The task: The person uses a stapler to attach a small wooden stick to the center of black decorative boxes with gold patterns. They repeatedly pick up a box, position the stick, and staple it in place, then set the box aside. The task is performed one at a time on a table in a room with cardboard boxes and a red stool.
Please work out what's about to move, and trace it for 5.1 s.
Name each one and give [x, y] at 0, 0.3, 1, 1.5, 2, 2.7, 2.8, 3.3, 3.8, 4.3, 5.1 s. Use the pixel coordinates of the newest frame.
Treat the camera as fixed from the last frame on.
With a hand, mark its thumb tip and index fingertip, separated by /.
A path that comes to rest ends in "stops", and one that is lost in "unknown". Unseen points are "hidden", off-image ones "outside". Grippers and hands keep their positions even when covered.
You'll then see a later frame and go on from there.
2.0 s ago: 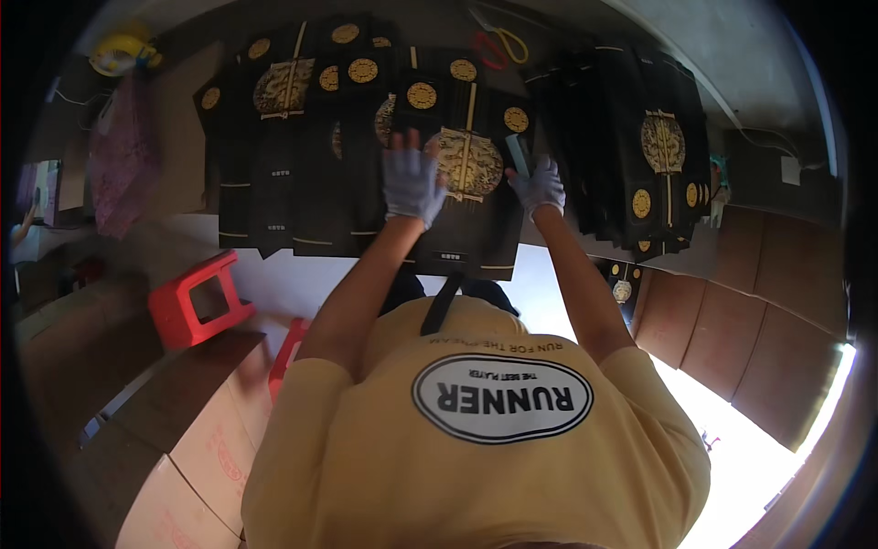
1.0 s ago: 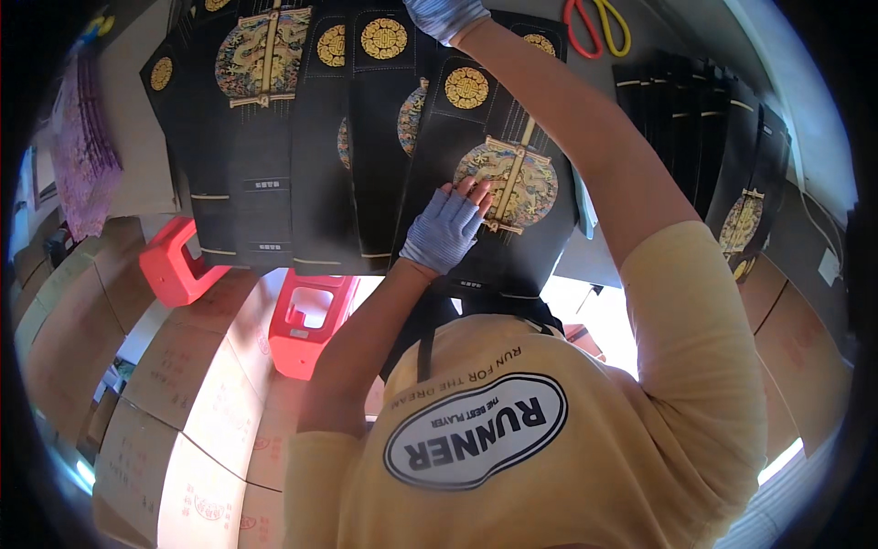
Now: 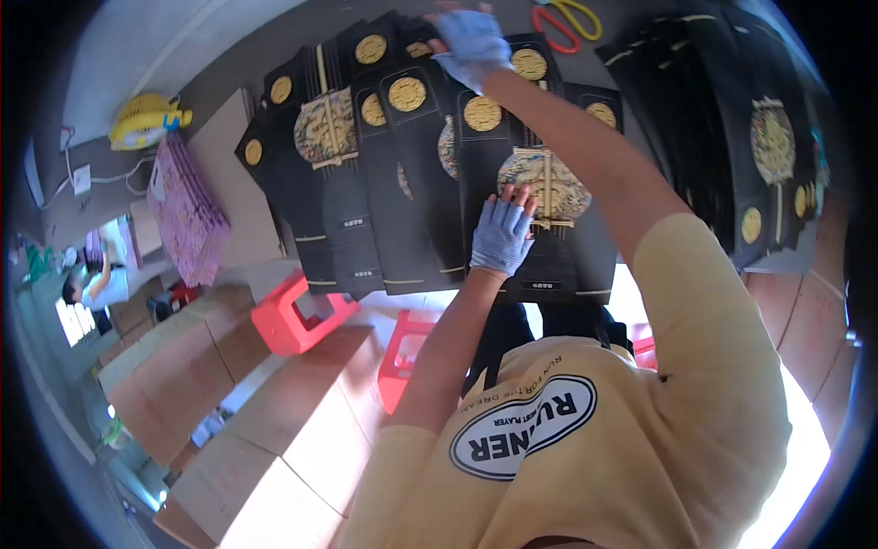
light blue stapler: [618, 176] [618, 176] [629, 175] [508, 167] [478, 153] [621, 309] [670, 369] [705, 405] [740, 317] [745, 295] [749, 285]
stack of flat black-and-gold boxes: [425, 178] [425, 178] [442, 182] [379, 167] [358, 165] [355, 135] stops
flat black box with gold pattern: [772, 140] [772, 140] [772, 140] [772, 140] [772, 140] [772, 140] [772, 140] [747, 127] [747, 188] [752, 198] [730, 257]
left hand: [528, 231]/[533, 198] [531, 216]/[527, 189] [493, 202]/[458, 171] [381, 182]/[336, 178] [304, 178]/[289, 195] [350, 157]/[299, 150] [486, 165]/[453, 129] [757, 168]/[759, 129] [740, 232]/[759, 197] [740, 245]/[762, 209] [710, 275]/[742, 241]
right hand: [438, 38]/[433, 14] [623, 219]/[659, 191] [620, 190]/[639, 168] [504, 175]/[519, 164] [479, 162]/[510, 150] [599, 307]/[570, 272] [642, 373]/[617, 319] [674, 409]/[677, 386] [722, 303]/[719, 297] [718, 290]/[719, 276] [722, 284]/[719, 269]

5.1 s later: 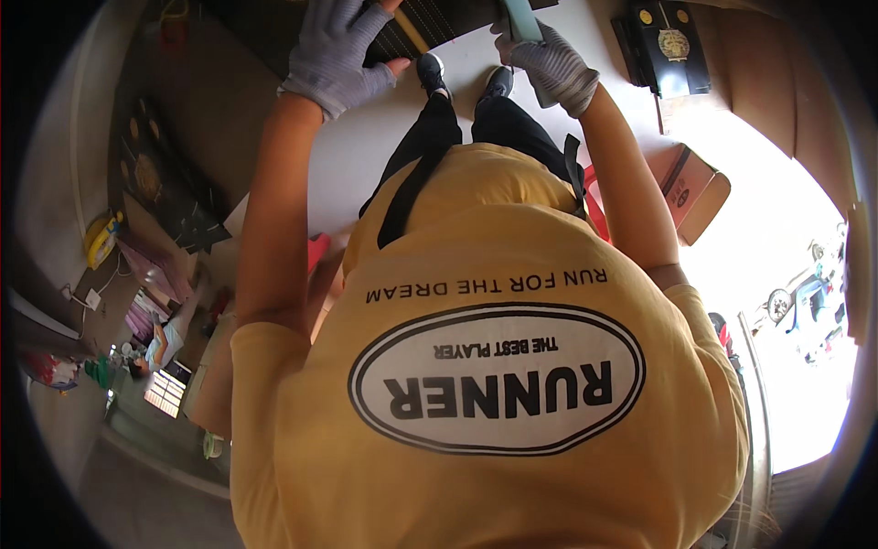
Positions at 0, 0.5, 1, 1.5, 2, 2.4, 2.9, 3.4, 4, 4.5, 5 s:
light blue stapler: [521, 22] [527, 40] [566, 42] [575, 43] [587, 37] [581, 32] [595, 1] [533, 3] [501, 27] [427, 51] outside
flat black box with gold pattern: [418, 16] [390, 29] [411, 15] outside outside outside outside outside outside outside outside
left hand: [403, 64]/outside [382, 45]/outside [387, 14]/outside [412, 15]/outside [416, 9]/outside unknown
right hand: [504, 51]/[492, 33] [500, 29]/[483, 12] [537, 45]/[534, 27] [547, 44]/[545, 29] [558, 45]/[560, 29] [549, 45]/[559, 26] [561, 20]/[561, 4] [520, 27]/[536, 18] [492, 66]/[488, 55] [423, 83]/[436, 73] outside

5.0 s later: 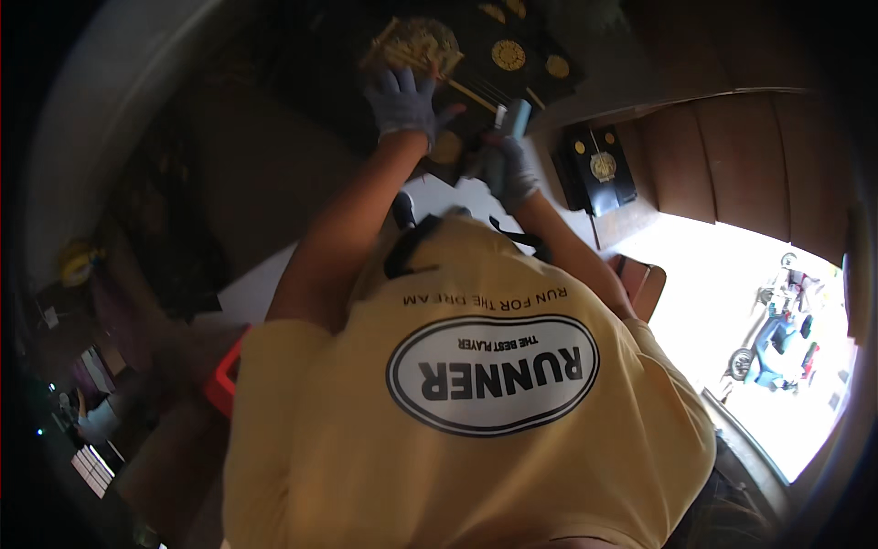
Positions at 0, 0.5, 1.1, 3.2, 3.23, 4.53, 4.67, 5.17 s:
light blue stapler: [509, 137] outside [535, 152] [476, 179] [476, 178] [546, 146] [550, 135] [545, 129]
flat black box with gold pattern: [413, 51] [420, 46] [413, 52] [161, 165] [152, 189] [182, 231] stops
flat black box with gold pattern: hidden hidden hidden [392, 0] [392, 0] [417, 68] stops
left hand: [458, 107]/[430, 65] [424, 70]/[426, 40] [450, 95]/[431, 40] [168, 262]/[165, 249] [165, 275]/[158, 268] [449, 85]/[418, 33] [440, 92]/[416, 36] [428, 110]/[418, 47]
right hand: [494, 137]/[482, 134] outside [519, 171]/[521, 161] [471, 204]/[471, 180] [472, 205]/[473, 182] [527, 155]/[521, 149] [524, 142]/[524, 138] [526, 148]/[530, 134]

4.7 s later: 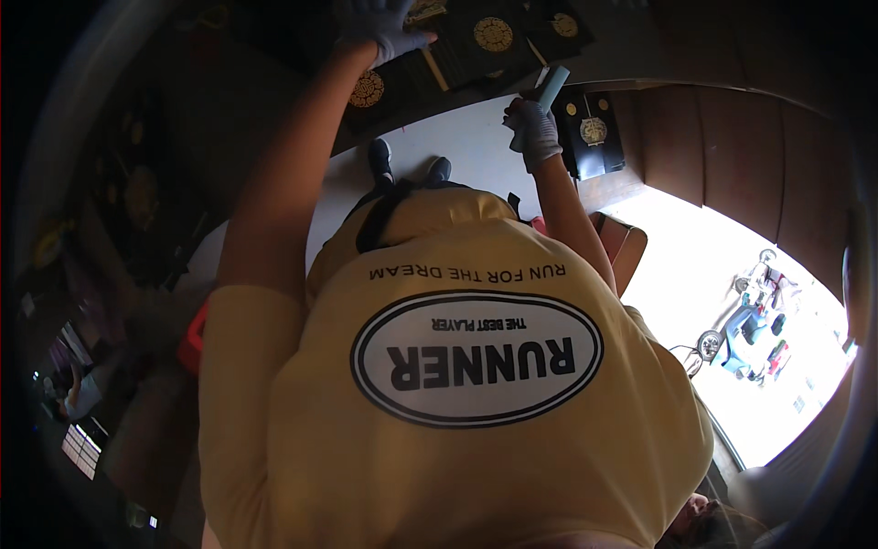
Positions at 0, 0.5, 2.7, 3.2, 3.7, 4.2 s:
light blue stapler: [547, 96] [542, 89] outside [460, 124] [450, 104] [492, 70]
flat black box with gold pattern: [409, 12] [403, 9] outside outside outside outside
left hand: [430, 38]/outside [415, 56]/outside [434, 33]/outside outside outside outside
right hand: [517, 100]/[517, 95] [518, 106]/[524, 92] outside [451, 159]/[447, 140] [429, 130]/[431, 115] [458, 74]/[454, 72]

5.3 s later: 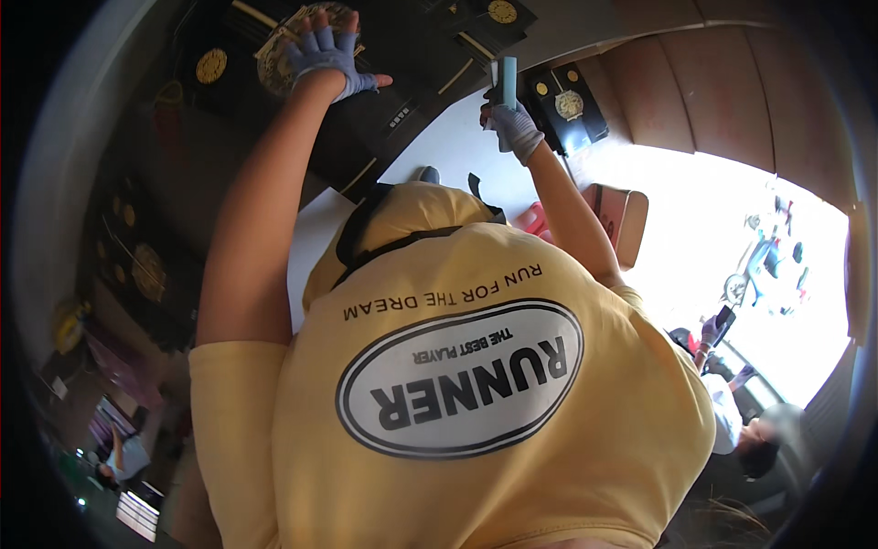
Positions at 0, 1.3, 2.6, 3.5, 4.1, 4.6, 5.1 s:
light blue stapler: [506, 88] [404, 179] [480, 162] [518, 146] [508, 78] [506, 83] [511, 78]
flat black box with gold pattern: [307, 52] hidden [170, 262] [168, 289] stops
flat black box with gold pattern: hidden hidden outside [358, 27] stops
right hand: [482, 113]/[482, 97] [404, 211]/[401, 199] [470, 191]/[465, 175] [497, 159]/[496, 147] [490, 103]/[493, 86] [489, 107]/[493, 92] [494, 101]/[496, 84]

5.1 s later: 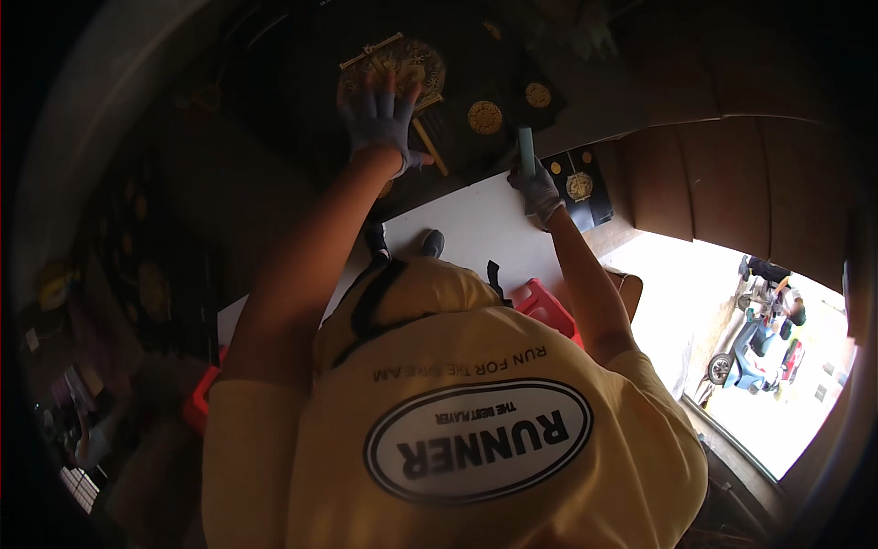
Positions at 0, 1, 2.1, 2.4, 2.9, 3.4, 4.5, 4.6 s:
light blue stapler: [527, 156] [522, 158] [498, 155] [506, 154] [415, 205] [458, 218] [492, 187] [471, 189]
flat black box with gold pattern: [394, 75] hidden [389, 79] [391, 81] [395, 85] [394, 73] [346, 78] [345, 77]
right hand: [507, 178]/[511, 160] [504, 180]/[512, 153] [491, 178]/[498, 159] [490, 170]/[494, 176] [405, 231]/[406, 221] [438, 238]/[434, 229] [470, 204]/[473, 197] [453, 209]/[456, 201]

